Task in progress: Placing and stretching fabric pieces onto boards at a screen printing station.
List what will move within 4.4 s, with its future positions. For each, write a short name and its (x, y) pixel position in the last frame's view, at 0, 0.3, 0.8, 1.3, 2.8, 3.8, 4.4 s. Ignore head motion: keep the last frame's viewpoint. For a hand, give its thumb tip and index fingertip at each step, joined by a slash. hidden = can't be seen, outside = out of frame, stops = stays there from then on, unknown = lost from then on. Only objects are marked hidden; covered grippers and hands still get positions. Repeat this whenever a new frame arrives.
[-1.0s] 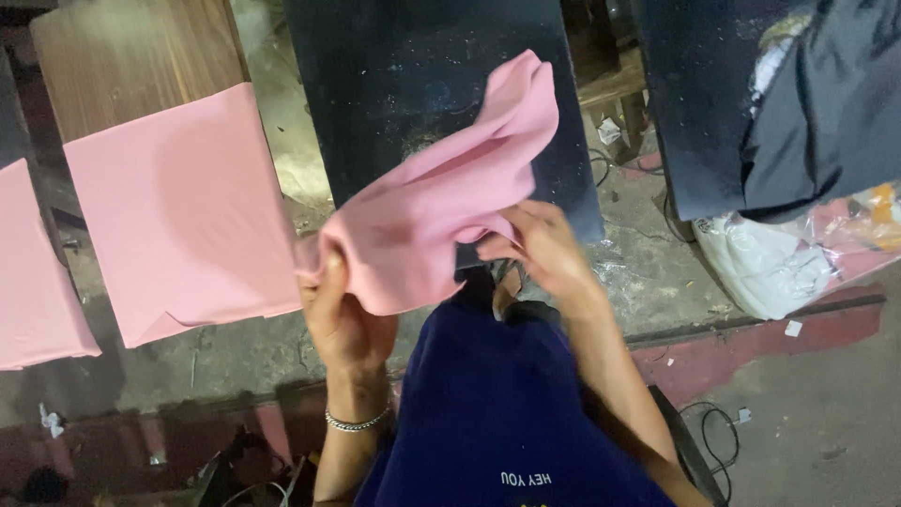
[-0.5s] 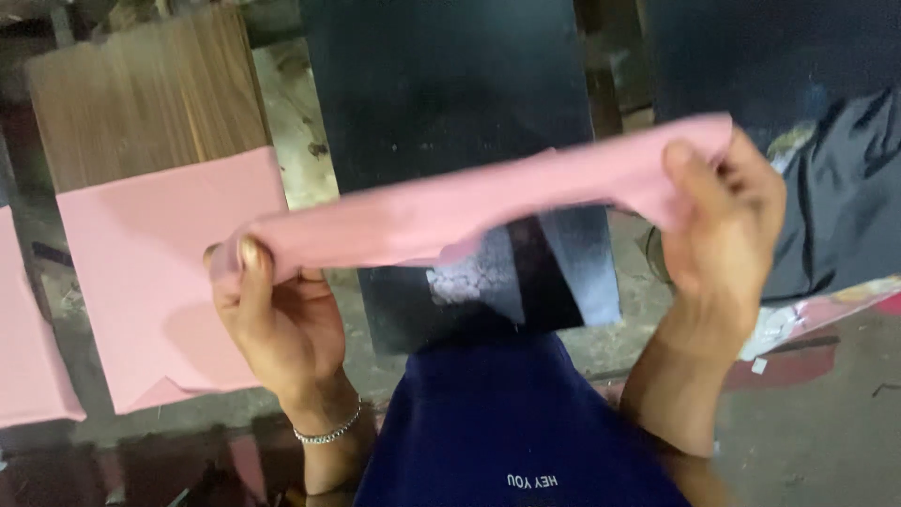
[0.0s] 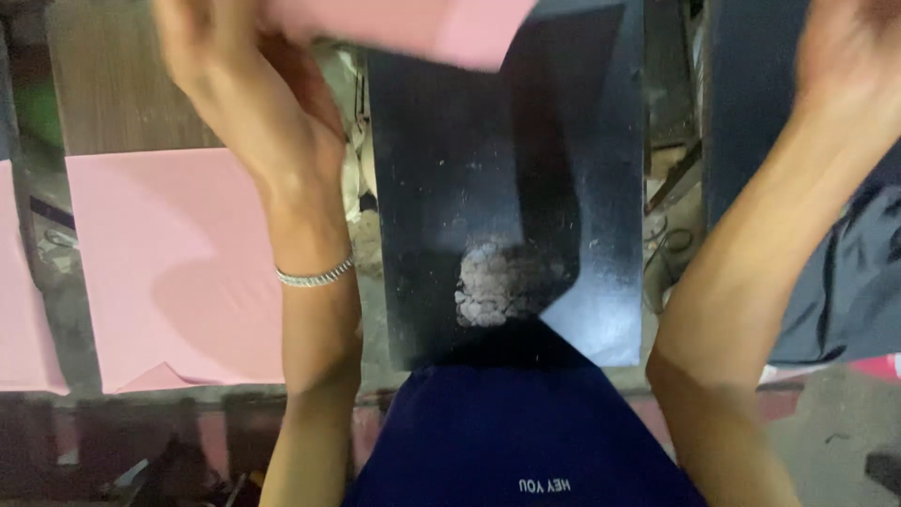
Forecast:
pink fabric piece: (436, 25) (539, 62) (517, 165) (517, 260) (508, 236) (518, 212) (520, 220)
right hand: (763, 21)/(778, 7) (718, 81)/(708, 77) (651, 258)/(654, 271) (647, 345)/(651, 354) (642, 123)/(649, 102) (670, 92)/(662, 92) (669, 94)/(668, 94)

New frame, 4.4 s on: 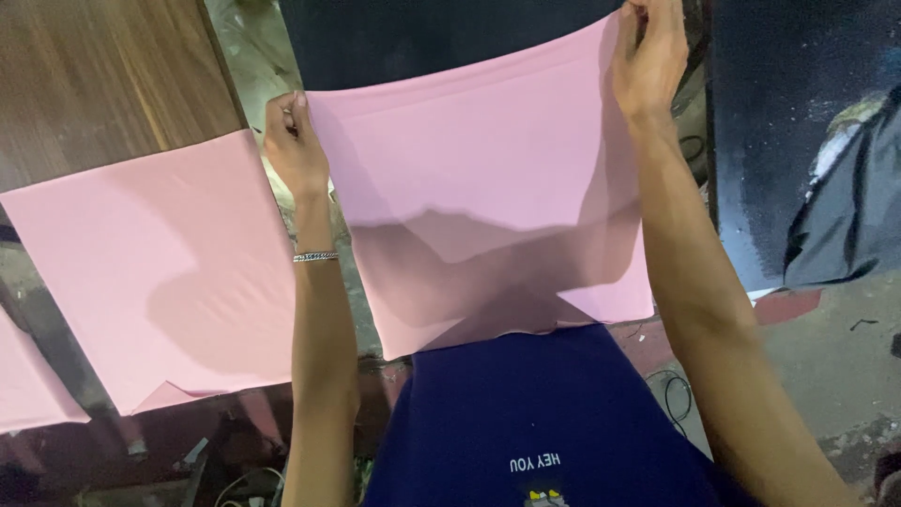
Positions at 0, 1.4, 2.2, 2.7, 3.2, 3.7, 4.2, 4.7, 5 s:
pink fabric piece: (481, 192) (438, 206) stops
dark gray fabric piece: (856, 208) (856, 208) (795, 173) outside outside outside (820, 43) (811, 117) (798, 124)
left hand: (296, 100)/(299, 102) (865, 324)/(863, 310) (807, 136)/(794, 129) outside outside (752, 141)/(730, 122) (761, 247)/(732, 226) (760, 314)/(734, 292) (758, 325)/(730, 303)
right hand: (634, 12)/(632, 13) outside outside outside unknown

